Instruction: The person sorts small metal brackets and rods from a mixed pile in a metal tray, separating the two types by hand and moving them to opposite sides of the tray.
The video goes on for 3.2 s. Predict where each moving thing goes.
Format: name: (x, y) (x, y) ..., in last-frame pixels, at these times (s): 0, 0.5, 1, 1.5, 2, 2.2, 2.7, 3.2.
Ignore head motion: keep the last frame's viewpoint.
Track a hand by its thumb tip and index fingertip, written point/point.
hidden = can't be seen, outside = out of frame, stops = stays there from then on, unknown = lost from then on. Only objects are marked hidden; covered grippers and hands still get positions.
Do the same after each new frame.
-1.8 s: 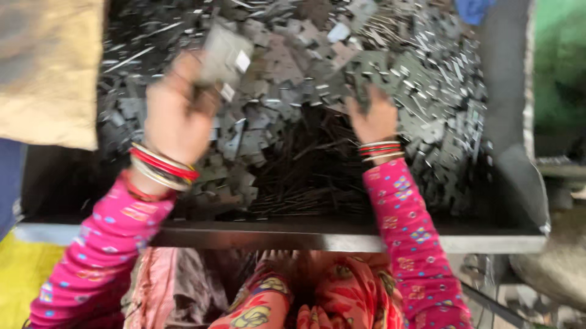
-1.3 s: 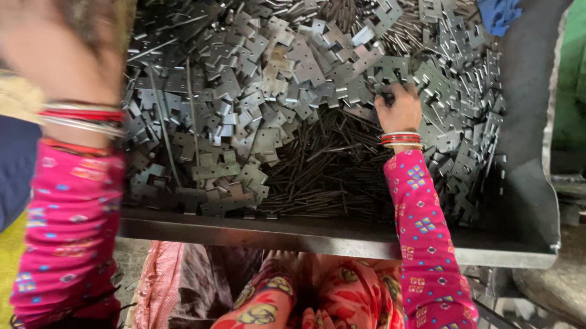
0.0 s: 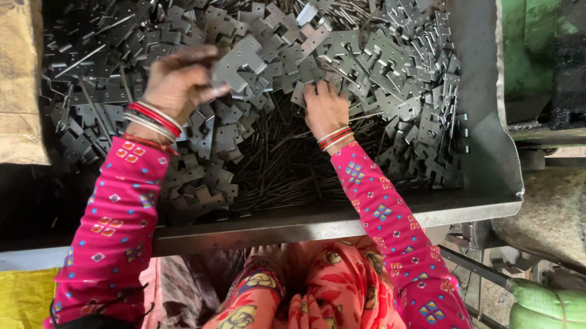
notched steel hinge leaf: (238, 64) (252, 93) (273, 100) (248, 97) (246, 99) stops
notched steel hinge leaf: (309, 88) (384, 66) (291, 112) (259, 101) stops
notched steel hinge leaf: hidden hidden hidden (329, 77) (325, 80) (332, 82) (325, 99) (370, 119)
left hand: (208, 73)/(213, 53) (249, 90)/(254, 87) (274, 114)/(262, 98) (248, 102)/(246, 89) stops
right hand: (311, 109)/(309, 92) (366, 69)/(363, 68) (297, 97)/(284, 91) (325, 102)/(328, 81) (331, 82)/(326, 77) (336, 83)/(333, 73) (337, 83)/(325, 85) (375, 76)/(369, 75)

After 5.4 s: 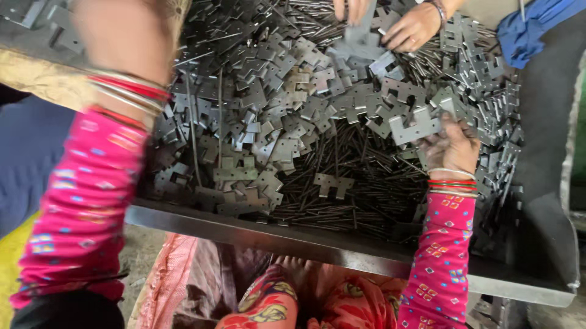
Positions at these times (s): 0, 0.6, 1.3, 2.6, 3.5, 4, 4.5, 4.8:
notched steel hinge leaf: (333, 186) (340, 181) (329, 126) hidden hidden hidden hidden hidden
notched steel hinge leaf: (417, 125) (456, 124) (464, 141) hidden hidden hidden hidden hidden
notched steel hinge leaf: hidden hidden hidden (393, 121) (332, 147) (432, 149) (339, 122) (324, 142)
notched steel hinge leaf: hidden hidden hidden hidden hidden (288, 63) (325, 116) (318, 135)
left hand: (196, 40)/(198, 30) (331, 176)/(335, 168) (323, 125)/(329, 116) (255, 94)/(252, 80) (340, 120)/(347, 104) (279, 83)/(285, 59) (317, 131)/(324, 115) (307, 145)/(315, 130)
right hand: (446, 119)/(447, 121) (446, 113)/(437, 122) (455, 126)/(450, 127) (415, 111)/(415, 110) (335, 155)/(339, 148) (434, 130)/(431, 120) (345, 138)/(350, 127) (398, 137)/(418, 129)

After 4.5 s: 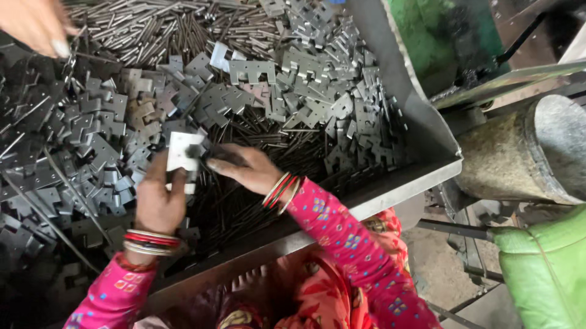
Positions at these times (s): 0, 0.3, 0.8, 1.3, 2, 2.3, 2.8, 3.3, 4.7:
notched steel hinge leaf: (206, 151) (200, 181) (216, 181) (144, 161) hidden hidden hidden hidden hidden
notched steel hinge leaf: (183, 157) (189, 178) (210, 182) (137, 161) hidden hidden hidden hidden hidden
notched steel hinge leaf: hidden hidden hidden (286, 116) (289, 130) (272, 152) hidden hidden hidden
notched steel hinge leaf: hidden hidden hidden hidden hidden (350, 121) (249, 147) (251, 160) (156, 173)
notched steel hinge leaf: hidden hidden hidden hidden hidden hidden hidden (170, 149) (141, 169)
left hand: (184, 176)/(181, 157) (184, 194)/(182, 175) (200, 198)/(202, 179) (123, 199)/(122, 172) (43, 152)/(20, 143) (162, 151)/(147, 143) (184, 152)/(176, 135) (140, 142)/(136, 127) (137, 178)/(134, 162)
right hand: (219, 164)/(222, 148) (273, 130)/(285, 113) (269, 127)/(269, 111) (293, 115)/(297, 110) (315, 106)/(313, 106) (374, 96)/(344, 96) (243, 149)/(251, 144) (254, 166)/(249, 161) (253, 166)/(261, 155)

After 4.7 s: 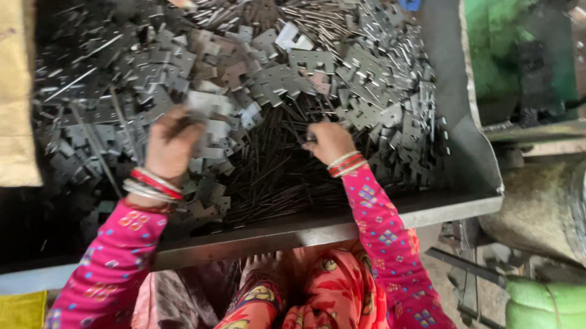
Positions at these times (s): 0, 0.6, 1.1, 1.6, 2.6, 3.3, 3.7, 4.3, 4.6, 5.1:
notched steel hinge leaf: (218, 126) (215, 106) hidden hidden hidden hidden hidden hidden hidden hidden
notched steel hinge leaf: (206, 119) (203, 104) hidden hidden hidden hidden hidden hidden hidden hidden
notched steel hinge leaf: hidden (311, 131) (328, 100) (371, 119) (363, 117) (249, 135) hidden hidden hidden hidden
notched steel hinge leaf: hidden hidden hidden hidden (198, 120) (238, 128) hidden hidden hidden hidden
notched steel hinge leaf: hidden hidden hidden hidden hidden hidden (344, 124) (336, 123) (363, 128) (291, 143)
left hand: (200, 126)/(201, 110) (172, 142)/(180, 108) outside (259, 121)/(267, 108) (190, 91)/(193, 96) (232, 143)/(233, 116) outside (214, 136)/(205, 128) (242, 152)/(241, 136) (242, 150)/(240, 143)
right hand: (302, 145)/(312, 136) (325, 113)/(329, 107) (357, 104)/(357, 93) (382, 108)/(372, 103) (385, 97)/(373, 98) (311, 129)/(324, 119) (349, 126)/(358, 118) (366, 118)/(352, 104) (383, 99)/(368, 99) (285, 154)/(295, 139)

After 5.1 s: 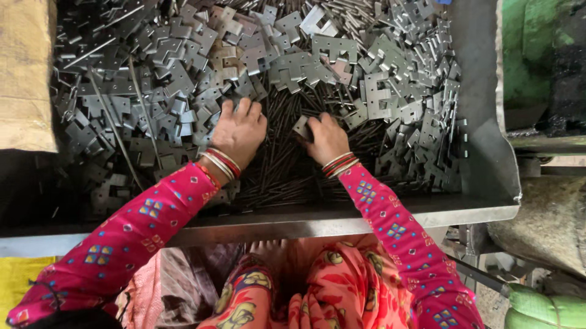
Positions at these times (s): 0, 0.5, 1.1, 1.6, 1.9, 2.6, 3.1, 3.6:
notched steel hinge leaf: (304, 127) (303, 126) (339, 114) (287, 110) (269, 110) hidden hidden hidden
notched steel hinge leaf: (244, 91) (259, 114) (214, 84) (273, 111) (259, 104) hidden hidden hidden
notched steel hinge leaf: hidden hidden hidden hidden hidden (379, 95) (390, 73) (342, 93)
left hand: (254, 130)/(253, 123) (253, 119)/(246, 112) (187, 56)/(202, 73) (268, 133)/(268, 116) (247, 125)/(255, 110) outside (186, 84)/(186, 70) (238, 111)/(244, 99)
right hand: (298, 138)/(309, 123) (302, 141)/(308, 125) (345, 104)/(326, 103) (282, 112)/(279, 95) (341, 96)/(362, 83) (379, 96)/(389, 89) (398, 79)/(405, 68) (325, 94)/(328, 94)

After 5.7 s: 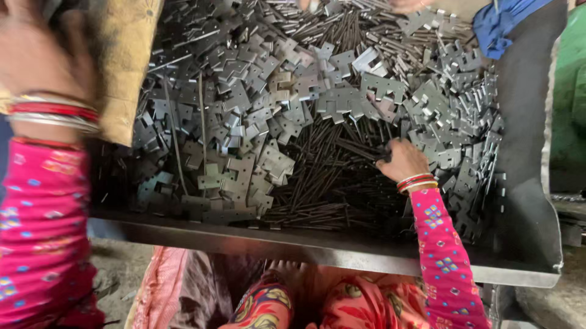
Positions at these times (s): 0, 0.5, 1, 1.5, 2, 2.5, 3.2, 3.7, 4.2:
notched steel hinge leaf: (386, 153) (405, 146) (359, 156) (313, 146) (319, 138) (309, 140) (416, 137) (327, 126) (311, 131)
notched steel hinge leaf: hidden hidden hidden (307, 114) (286, 100) (289, 110) (292, 114) (311, 140) (302, 125)
left hand: (64, 27)/outside (286, 129)/(288, 117) (278, 133)/(287, 120) (288, 107)/(288, 105) (270, 114)/(279, 95) (281, 116)/(287, 105) (287, 116)/(291, 109) (316, 152)/(312, 129) (297, 135)/(301, 124)
right hand: (379, 161)/(391, 149) (411, 152)/(413, 142) (350, 163)/(355, 156) (308, 158)/(317, 146) (314, 147)/(321, 139) (304, 147)/(314, 145) (431, 112)/(420, 114) (329, 125)/(321, 119) (308, 203)/(316, 187)

